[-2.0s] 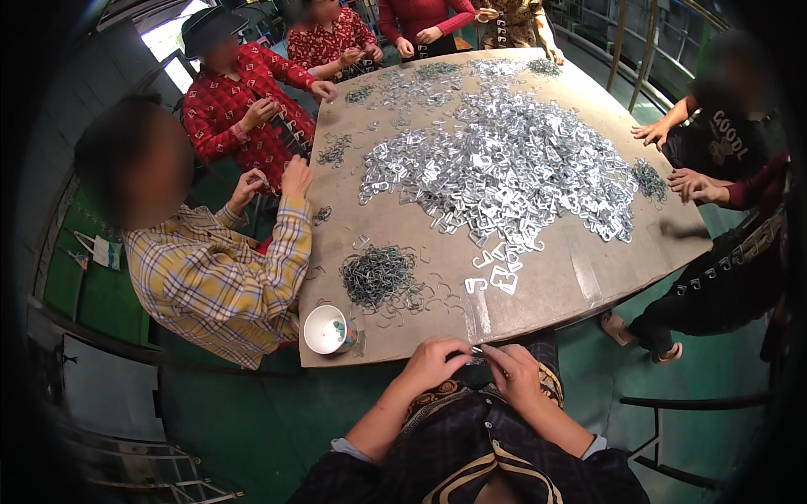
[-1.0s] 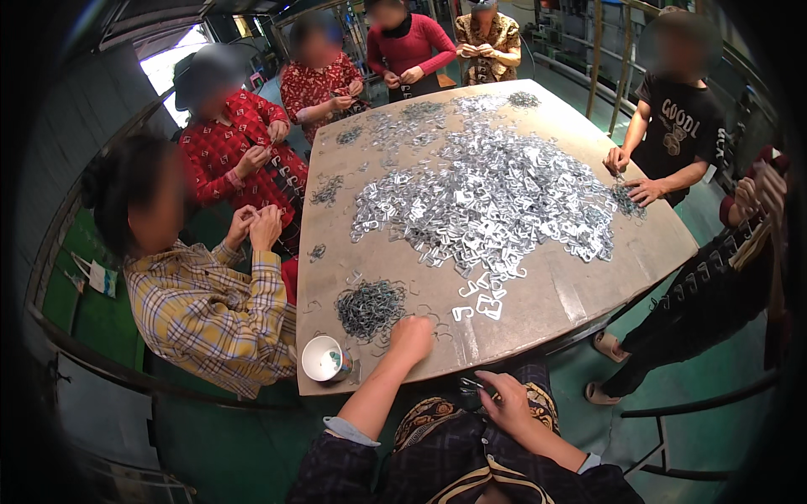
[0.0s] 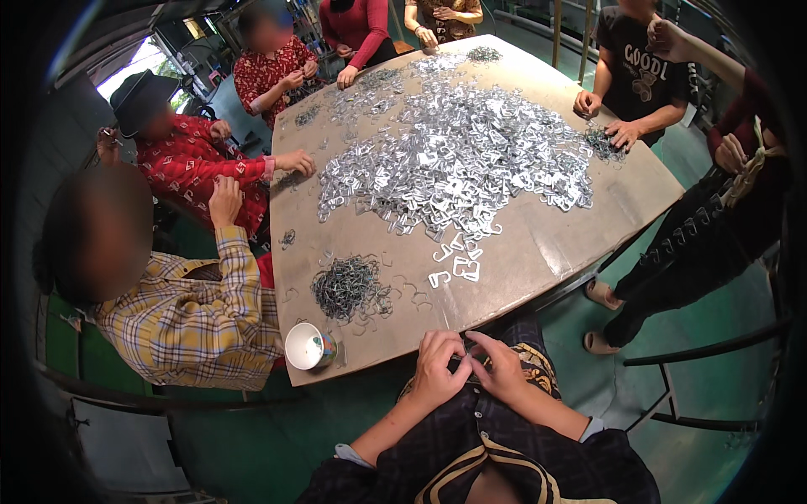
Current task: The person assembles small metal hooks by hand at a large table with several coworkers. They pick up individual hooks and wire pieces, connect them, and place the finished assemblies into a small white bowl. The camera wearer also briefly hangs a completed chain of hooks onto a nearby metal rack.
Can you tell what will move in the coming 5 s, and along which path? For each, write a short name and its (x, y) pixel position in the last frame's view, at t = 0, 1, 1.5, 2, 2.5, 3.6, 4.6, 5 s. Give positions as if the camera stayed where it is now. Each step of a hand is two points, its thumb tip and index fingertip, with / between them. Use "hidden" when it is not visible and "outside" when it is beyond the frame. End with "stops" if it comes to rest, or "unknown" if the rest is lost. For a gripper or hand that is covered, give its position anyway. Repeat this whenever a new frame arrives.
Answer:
flat silver hook: (467, 268) (469, 269) (472, 326) (459, 339) (465, 344) (471, 344) hidden hidden
left hand: (464, 357)/(459, 354) (467, 362)/(464, 359) (465, 358)/(460, 353) (462, 360)/(460, 355) (432, 335)/(432, 330) (459, 350)/(455, 346) (462, 356)/(458, 354) (465, 359)/(460, 356)
right hand: (471, 361)/(470, 334) (472, 279)/(481, 265) (477, 338)/(465, 310) (472, 347)/(471, 304) (475, 353)/(477, 323) (476, 355)/(482, 328) (465, 288)/(469, 270) (462, 277)/(468, 263)

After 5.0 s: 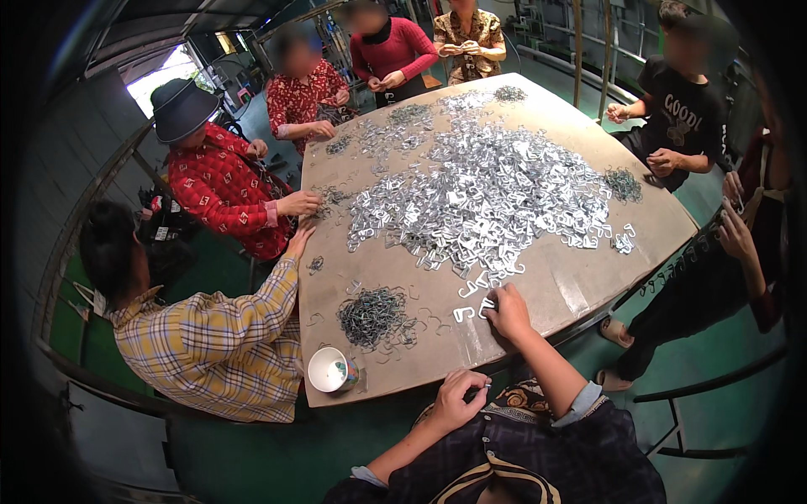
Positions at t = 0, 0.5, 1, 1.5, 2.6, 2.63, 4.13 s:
flat silver hook: (487, 307) (480, 355) (479, 367) (482, 377) (482, 386) (482, 386) (494, 373)
left hand: (484, 389)/(480, 386) (483, 387)/(480, 385) (483, 389)/(480, 385) (452, 370)/(453, 364) (445, 329)/(444, 327) (445, 328)/(444, 327) (480, 378)/(476, 374)
right hand: (484, 313)/(491, 300) (491, 354)/(490, 348) (491, 375)/(492, 367) (497, 380)/(500, 376) (493, 388)/(495, 384) (493, 387)/(494, 383) (496, 382)/(498, 377)

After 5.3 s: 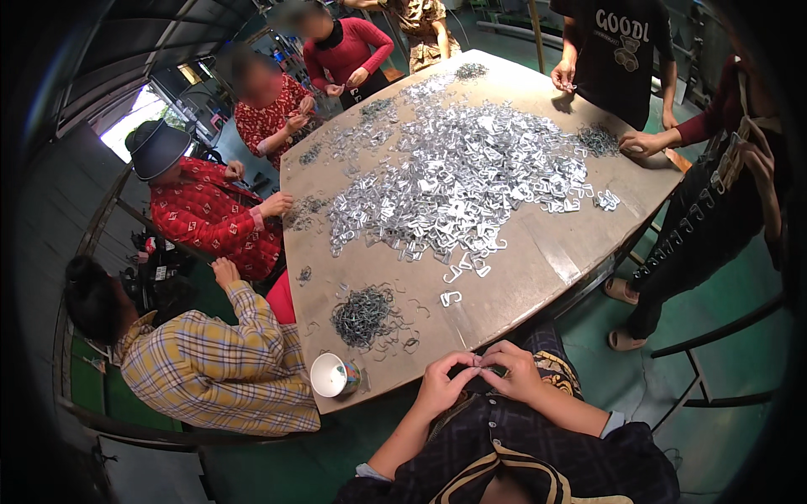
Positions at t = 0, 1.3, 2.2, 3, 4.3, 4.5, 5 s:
flat silver hook: (450, 299) (455, 289) (471, 347) (480, 352) (487, 354) hidden hidden
right hand: (483, 370)/(483, 362) (449, 297)/(460, 300) (487, 349)/(469, 344) (495, 356)/(484, 344) (492, 365)/(485, 342) (500, 357)/(495, 335) (480, 263)/(474, 256)

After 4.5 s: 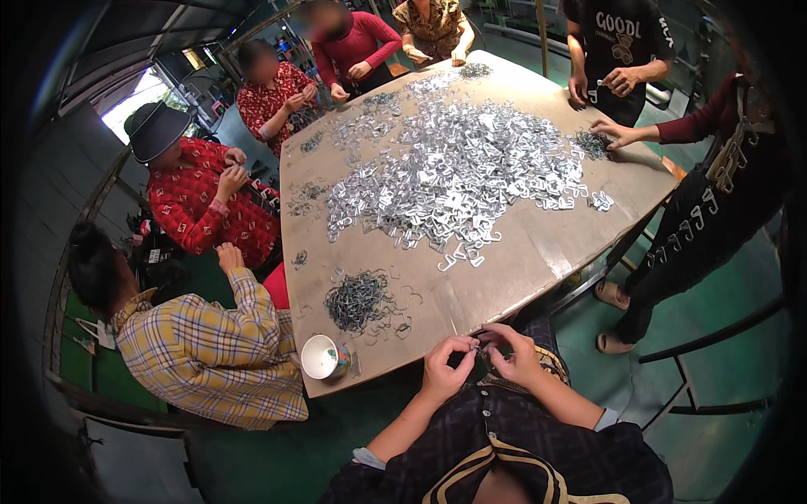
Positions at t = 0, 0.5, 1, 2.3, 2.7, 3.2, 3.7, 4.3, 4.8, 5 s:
chain of linked metal hooks: (480, 349) (476, 355) (479, 355) (481, 342) (477, 345) (475, 359) (472, 363) (468, 365) stops
flat silver hook: hidden (472, 248) (487, 243) (476, 329) (473, 338) (474, 352) (473, 361) (469, 362) stops
left hand: (472, 352)/(467, 351) (474, 356)/(470, 355) (479, 358)/(475, 357) (480, 354)/(476, 350) (481, 354)/(476, 350) (460, 362)/(466, 355) (424, 234)/(402, 213) (477, 239)/(468, 229) (473, 232)/(470, 228) (456, 243)/(451, 240)
right hand: (490, 347)/(486, 324) (473, 255)/(468, 249) (483, 258)/(485, 246) (483, 323)/(488, 320) (483, 343)/(485, 336) (485, 356)/(486, 349) (482, 365)/(483, 359) stops

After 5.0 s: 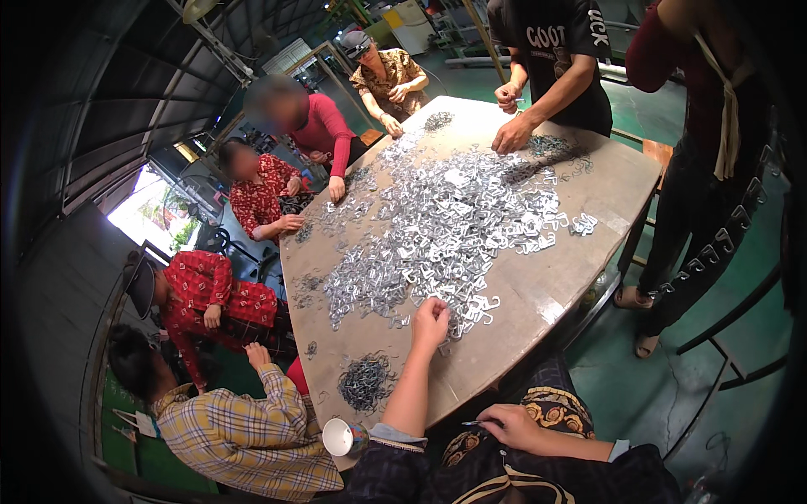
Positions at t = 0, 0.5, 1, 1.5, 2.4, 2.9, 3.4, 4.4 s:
chain of linked metal hooks: (470, 426) (470, 427) (471, 428) (472, 424) (472, 410) (476, 409) (483, 409) (480, 424)
flat silver hook: (470, 423) (470, 424) (470, 425) (472, 421) (471, 407) (475, 405) hidden hidden
small wire link: hidden hidden hidden hidden (447, 394) (470, 405) hidden hidden
left hand: (447, 310)/(442, 307) (437, 342)/(428, 328) (405, 354)/(403, 346) (412, 369)/(413, 366) (443, 398)/(442, 395) (469, 411)/(466, 409) (468, 414)/(468, 410) (476, 427)/(474, 423)
right hand: (482, 426)/(481, 419) (481, 427)/(479, 422) (482, 427)/(481, 422) (483, 424)/(484, 418) (483, 410)/(482, 402) (480, 411)/(478, 398) (495, 394)/(496, 383) (510, 362)/(511, 353)

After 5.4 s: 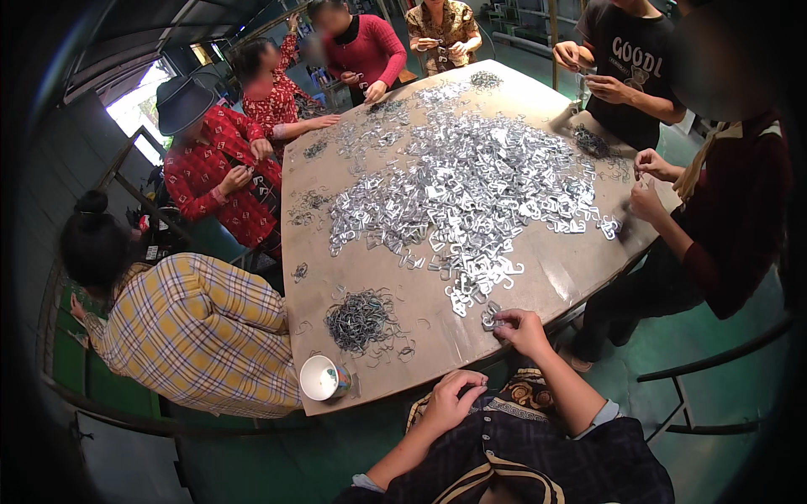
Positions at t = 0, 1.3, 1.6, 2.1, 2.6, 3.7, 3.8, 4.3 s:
chain of linked metal hooks: (484, 386) (477, 367) (475, 368) (471, 370) (471, 366) (484, 370) (483, 371) (483, 361)
flat silver hook: (490, 318) (476, 360) (474, 363) (471, 366) (471, 363) hidden hidden hidden
flat silver hook: hidden (491, 309) (491, 309) (491, 309) (491, 309) (492, 307) (493, 307) (481, 348)
small wire link: hidden hidden hidden hidden (431, 344) (484, 366) (483, 367) hidden
left hand: (482, 389)/(478, 385) (479, 374)/(474, 372) (477, 376)/(473, 373) (411, 346)/(408, 342) (436, 352)/(432, 351) (479, 373)/(474, 372) (480, 375)/(475, 372) (484, 372)/(480, 367)
right hand: (497, 328)/(497, 320) (482, 366)/(482, 361) (480, 370)/(481, 365) (481, 370)/(483, 366) (480, 369)/(482, 363) (502, 312)/(496, 299) (500, 308)/(496, 298) (489, 352)/(488, 349)

